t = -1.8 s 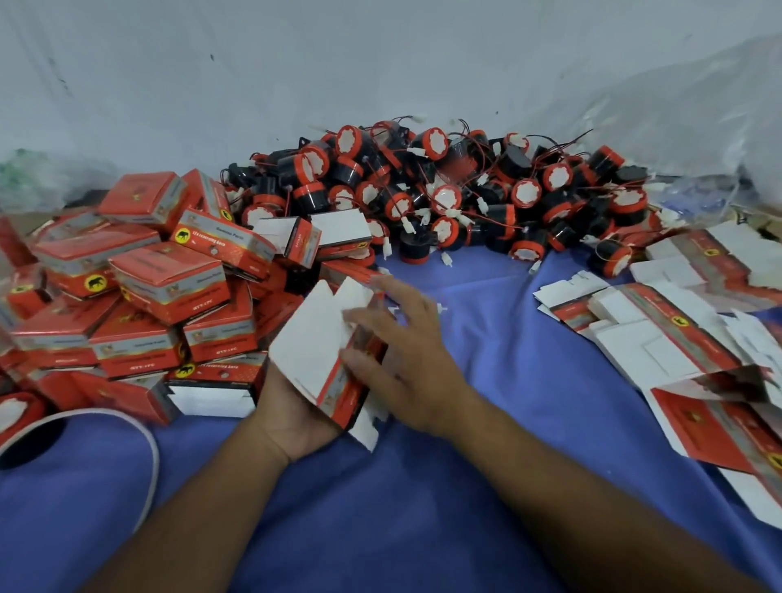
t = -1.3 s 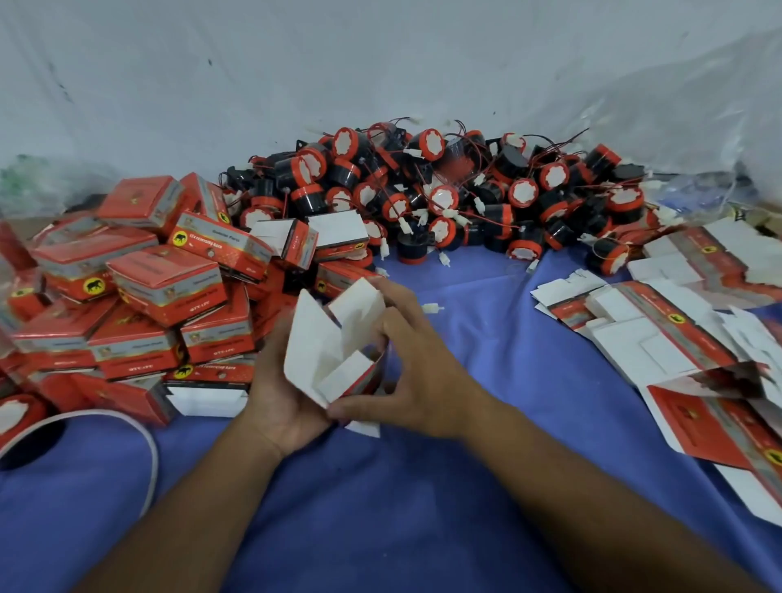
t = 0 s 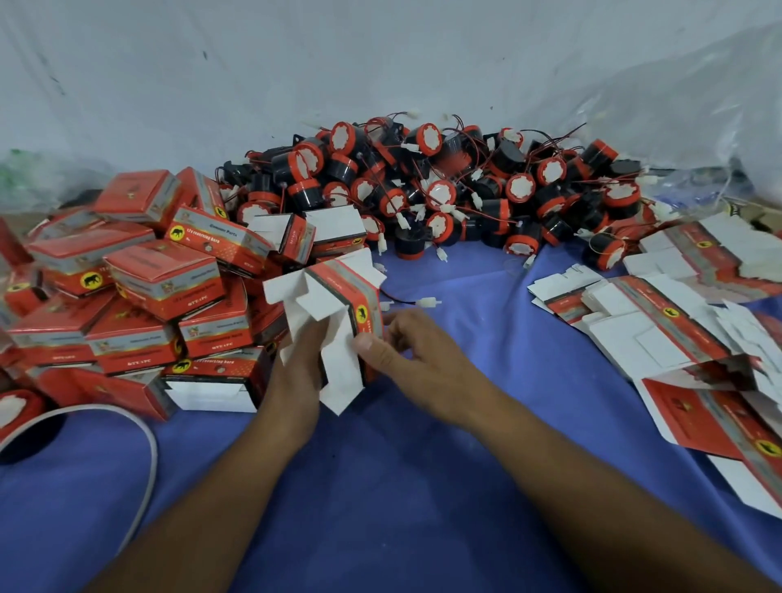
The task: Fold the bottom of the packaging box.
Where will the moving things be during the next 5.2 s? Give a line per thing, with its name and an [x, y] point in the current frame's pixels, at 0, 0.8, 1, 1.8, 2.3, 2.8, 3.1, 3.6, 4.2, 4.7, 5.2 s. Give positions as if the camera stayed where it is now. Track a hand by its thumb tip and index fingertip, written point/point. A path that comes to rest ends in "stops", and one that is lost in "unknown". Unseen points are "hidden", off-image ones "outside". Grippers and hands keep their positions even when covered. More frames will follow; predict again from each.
red and white packaging box: [338, 318] [378, 339] [379, 341] [379, 337] [369, 341] [370, 337] [381, 340] [364, 335] [369, 341] stops
left hand: [329, 321]/[356, 321] [395, 364]/[382, 292] [403, 365]/[369, 291] [386, 360]/[355, 307] [391, 358]/[343, 288] [404, 384]/[344, 275] [420, 389]/[377, 291] [391, 349]/[358, 295] [391, 363]/[359, 291] [388, 357]/[358, 292] [357, 334]/[356, 289]
right hand: [353, 331]/[388, 361] [383, 319]/[389, 272] [391, 310]/[374, 277] [362, 344]/[361, 296] [357, 338]/[355, 302] [383, 334]/[377, 294] [388, 339]/[387, 304] [387, 308]/[368, 309] [371, 330]/[367, 282] [381, 331]/[374, 285] [380, 335]/[373, 291]

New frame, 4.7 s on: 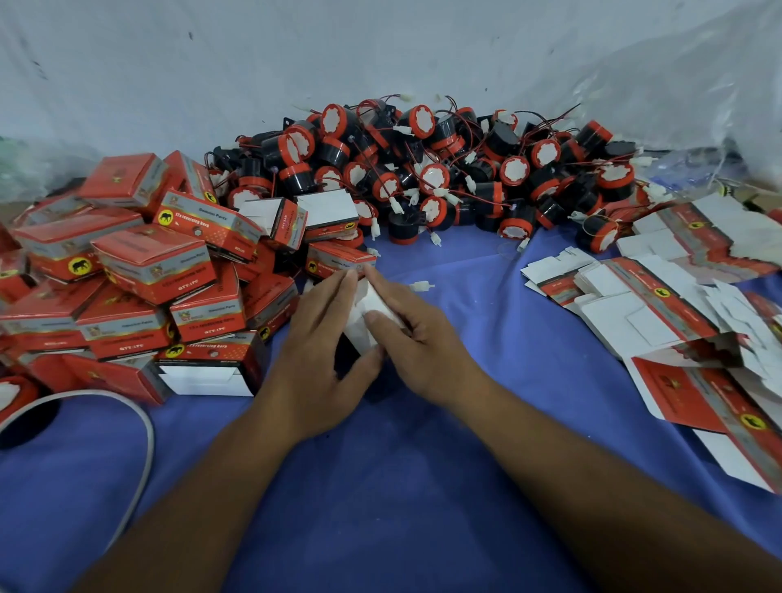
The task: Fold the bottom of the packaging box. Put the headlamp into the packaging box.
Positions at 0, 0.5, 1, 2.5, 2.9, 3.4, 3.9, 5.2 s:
red and white packaging box: [365, 320] [365, 322] [363, 323] [374, 325] [378, 328] [381, 320] [380, 350] [371, 318]
left hand: [380, 339]/[350, 275] [350, 316]/[348, 272] [349, 315]/[350, 274] [348, 341]/[348, 294] [359, 331]/[351, 301] [380, 358]/[366, 309] [354, 336]/[348, 348] [372, 348]/[344, 300]
right hand: [374, 314]/[366, 268] [373, 318]/[365, 274] [373, 316]/[362, 277] [403, 348]/[382, 281] [399, 345]/[394, 291] [414, 327]/[409, 296] [405, 288]/[415, 267] [431, 344]/[417, 301]

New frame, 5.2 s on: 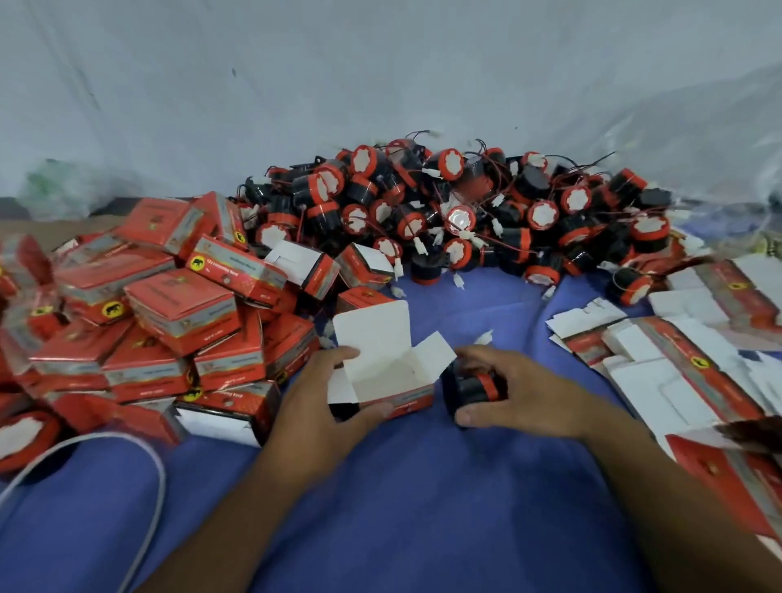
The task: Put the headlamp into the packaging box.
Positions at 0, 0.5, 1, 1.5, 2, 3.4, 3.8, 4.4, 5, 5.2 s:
red and white packaging box: [391, 377] [402, 402] [396, 400] [394, 395] [394, 402] [383, 393] [390, 393] [397, 401] stops
black and red headlamp: [474, 389] [431, 345] [409, 384] [406, 384] hidden hidden hidden [410, 395] hidden hidden
left hand: [390, 408]/[365, 357] [402, 425]/[378, 363] [367, 388]/[385, 392] [353, 372]/[382, 374] [378, 390]/[390, 413] [376, 372]/[343, 347] [382, 381]/[393, 371] [379, 390]/[379, 347] [403, 399]/[396, 371] [393, 398]/[394, 365]
right hand: [452, 410]/[438, 357] [412, 364]/[414, 333] [394, 400]/[398, 393] [398, 382]/[429, 394] [383, 387]/[362, 341] [380, 400]/[392, 397] [392, 414]/[394, 395] [434, 359]/[435, 334] [402, 400]/[385, 362] [409, 391]/[402, 355]

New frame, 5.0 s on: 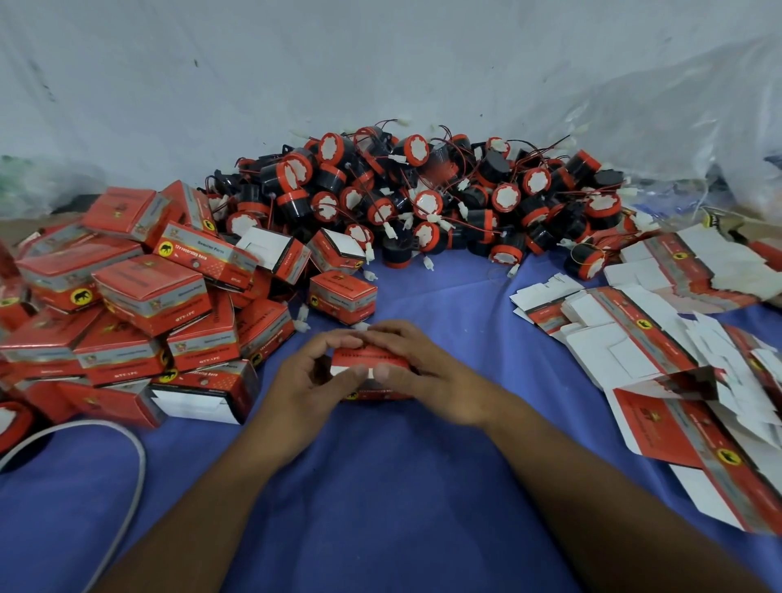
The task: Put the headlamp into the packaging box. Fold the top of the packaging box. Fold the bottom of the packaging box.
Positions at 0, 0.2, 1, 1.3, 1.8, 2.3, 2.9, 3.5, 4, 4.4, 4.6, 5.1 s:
red and white packaging box: [369, 370] [370, 369] [375, 363] [379, 361] [375, 359] [372, 357] [192, 185] [250, 222] stops
red and white packaging box: [632, 336] [632, 336] [632, 336] [632, 336] [632, 336] [632, 336] [632, 336] [620, 324] [484, 305] [401, 286] [328, 324] [374, 360]
flat unfolded red and white box: hidden hidden hidden hidden hidden hidden hidden hidden [504, 301] [494, 318] stops
left hand: [372, 367]/[365, 343] [362, 367]/[363, 337] [368, 378]/[365, 347] [363, 374]/[360, 349] [365, 381]/[365, 357] [325, 347]/[337, 329] [323, 356]/[332, 370] [329, 358]/[339, 369] [333, 359]/[342, 359] [339, 350]/[338, 319] [351, 352]/[355, 323] [370, 409]/[391, 346]
right hand: [370, 367]/[355, 335] [378, 360]/[371, 329] [380, 367]/[368, 337] [386, 372]/[371, 338] [386, 370]/[379, 350] [382, 380]/[384, 331] [233, 205]/[243, 190] [578, 356]/[608, 354] [495, 335]/[482, 329] [448, 303]/[431, 300] [334, 418]/[327, 398] [370, 392]/[375, 314]

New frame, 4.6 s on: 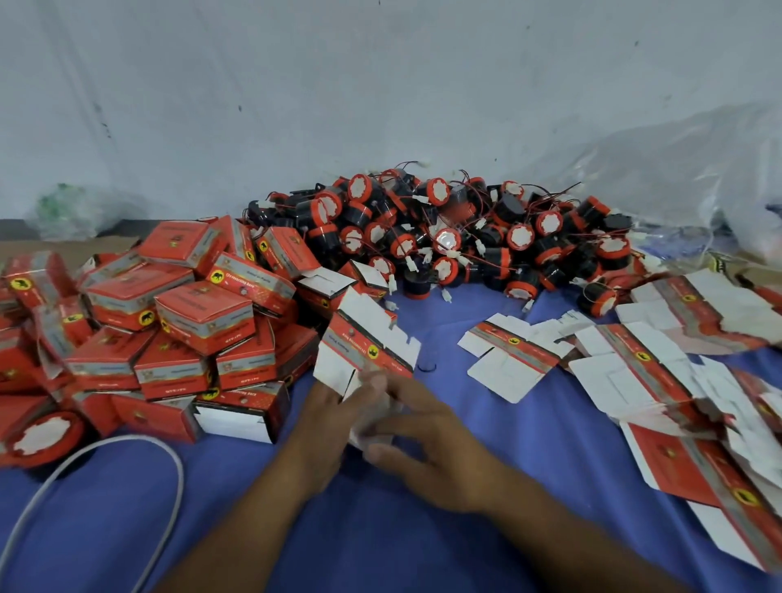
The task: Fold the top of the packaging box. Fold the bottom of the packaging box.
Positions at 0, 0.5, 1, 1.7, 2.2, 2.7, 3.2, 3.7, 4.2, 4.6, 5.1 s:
red and white packaging box: [367, 351] [406, 386] [401, 390] [418, 391] [399, 406] [403, 394] [408, 415] [445, 407] [421, 419] [414, 421] [411, 405]
left hand: [384, 378]/[386, 351] [398, 434]/[418, 374] [393, 399]/[372, 339] [421, 401]/[410, 364] [374, 386]/[397, 347] [378, 366]/[382, 344] [382, 372]/[385, 348] [458, 430]/[453, 386] [438, 417]/[426, 361] [424, 418]/[406, 376] [425, 411]/[391, 361]
right hand: [366, 440]/[358, 421] [398, 417]/[403, 343] [424, 408]/[415, 378] [411, 397]/[435, 338] [401, 429]/[409, 335] [402, 414]/[404, 350] [418, 370]/[393, 355] [460, 346]/[430, 363] [443, 353]/[411, 372] [400, 369]/[407, 363] [412, 365]/[397, 345]

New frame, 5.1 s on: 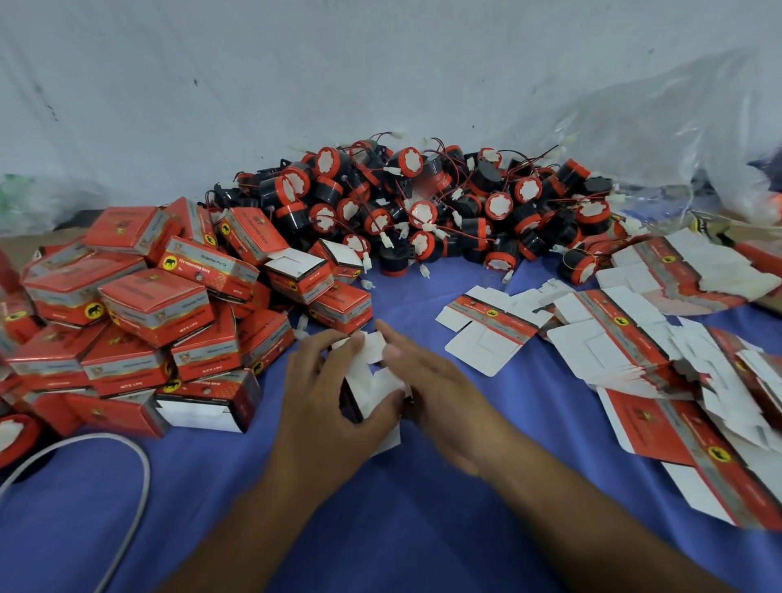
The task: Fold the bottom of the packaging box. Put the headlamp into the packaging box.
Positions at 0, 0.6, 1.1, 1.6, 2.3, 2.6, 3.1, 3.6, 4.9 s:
red and white packaging box: [373, 385] [381, 374] [384, 374] [379, 369] [383, 369] [384, 364] [381, 365] [382, 367] [384, 379]
black and red headlamp: [578, 268] [578, 268] [578, 268] [578, 268] [578, 268] [578, 268] [570, 262] [539, 237] [381, 372]
left hand: [393, 390]/[359, 341] [399, 391]/[367, 340] [405, 394]/[362, 332] [383, 398]/[367, 324] [366, 380]/[357, 364] [372, 388]/[354, 362] [370, 390]/[353, 351] [374, 392]/[354, 347] [357, 363]/[376, 357]
right hand: [377, 344]/[362, 324] [375, 358]/[382, 303] [385, 350]/[383, 301] [378, 399]/[372, 315] [380, 400]/[415, 360] [471, 280]/[484, 289] [553, 281]/[575, 251] [524, 253]/[549, 232] [398, 381]/[379, 376]

